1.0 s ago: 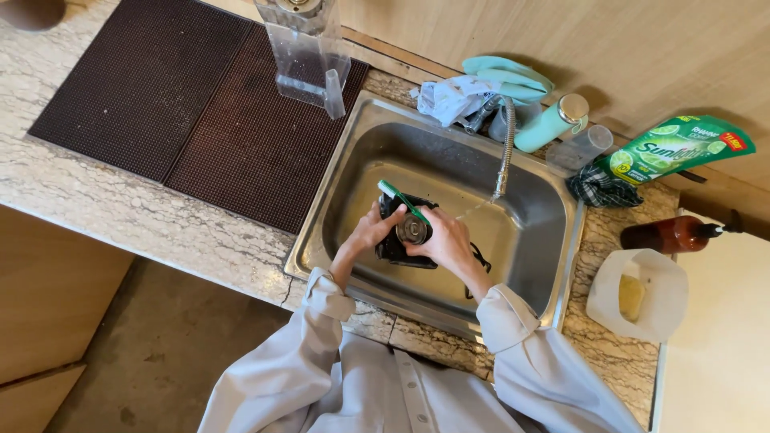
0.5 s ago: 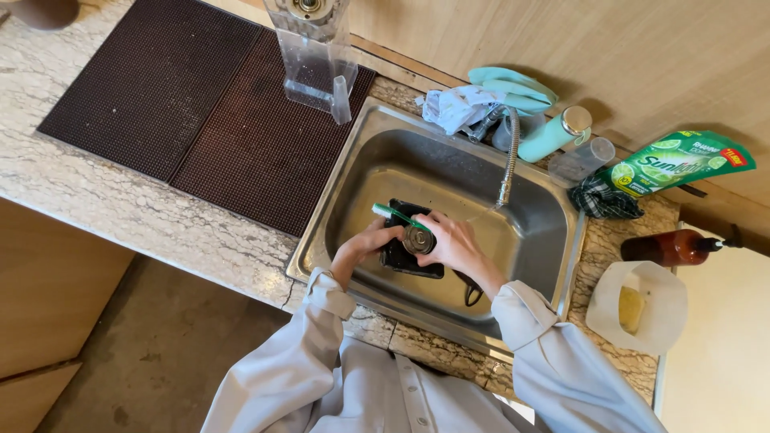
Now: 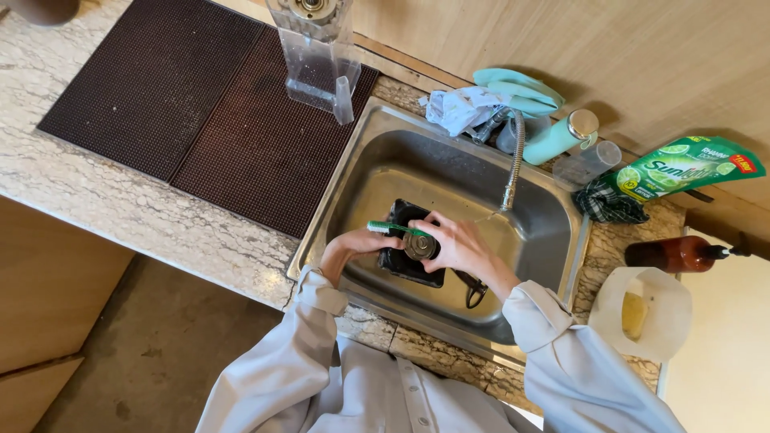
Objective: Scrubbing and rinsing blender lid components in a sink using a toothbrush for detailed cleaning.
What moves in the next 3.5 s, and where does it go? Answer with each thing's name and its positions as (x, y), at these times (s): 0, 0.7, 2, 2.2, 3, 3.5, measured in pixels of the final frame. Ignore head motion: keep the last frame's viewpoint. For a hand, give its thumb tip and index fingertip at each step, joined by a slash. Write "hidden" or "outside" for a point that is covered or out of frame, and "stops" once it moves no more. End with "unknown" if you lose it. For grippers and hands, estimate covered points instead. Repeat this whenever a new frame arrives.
black square blender lid: (413, 244) (405, 218) (470, 207) (465, 208) (435, 203) (397, 174)
clear round lid cap: (420, 244) (416, 219) (470, 200) (465, 205) (433, 196) (462, 210)
green toothbrush: (398, 229) (398, 201) hidden hidden (467, 144) (477, 172)
left hand: (432, 246)/(409, 215) (404, 226)/(387, 206) (468, 270)/(458, 254) (467, 274)/(465, 259) (432, 248)/(421, 236) (405, 213)/(395, 190)
right hand: (424, 267)/(412, 229) (411, 239)/(419, 203) (478, 210)/(480, 212) (484, 216)/(483, 220) (446, 198)/(453, 216) (475, 208)/(451, 206)

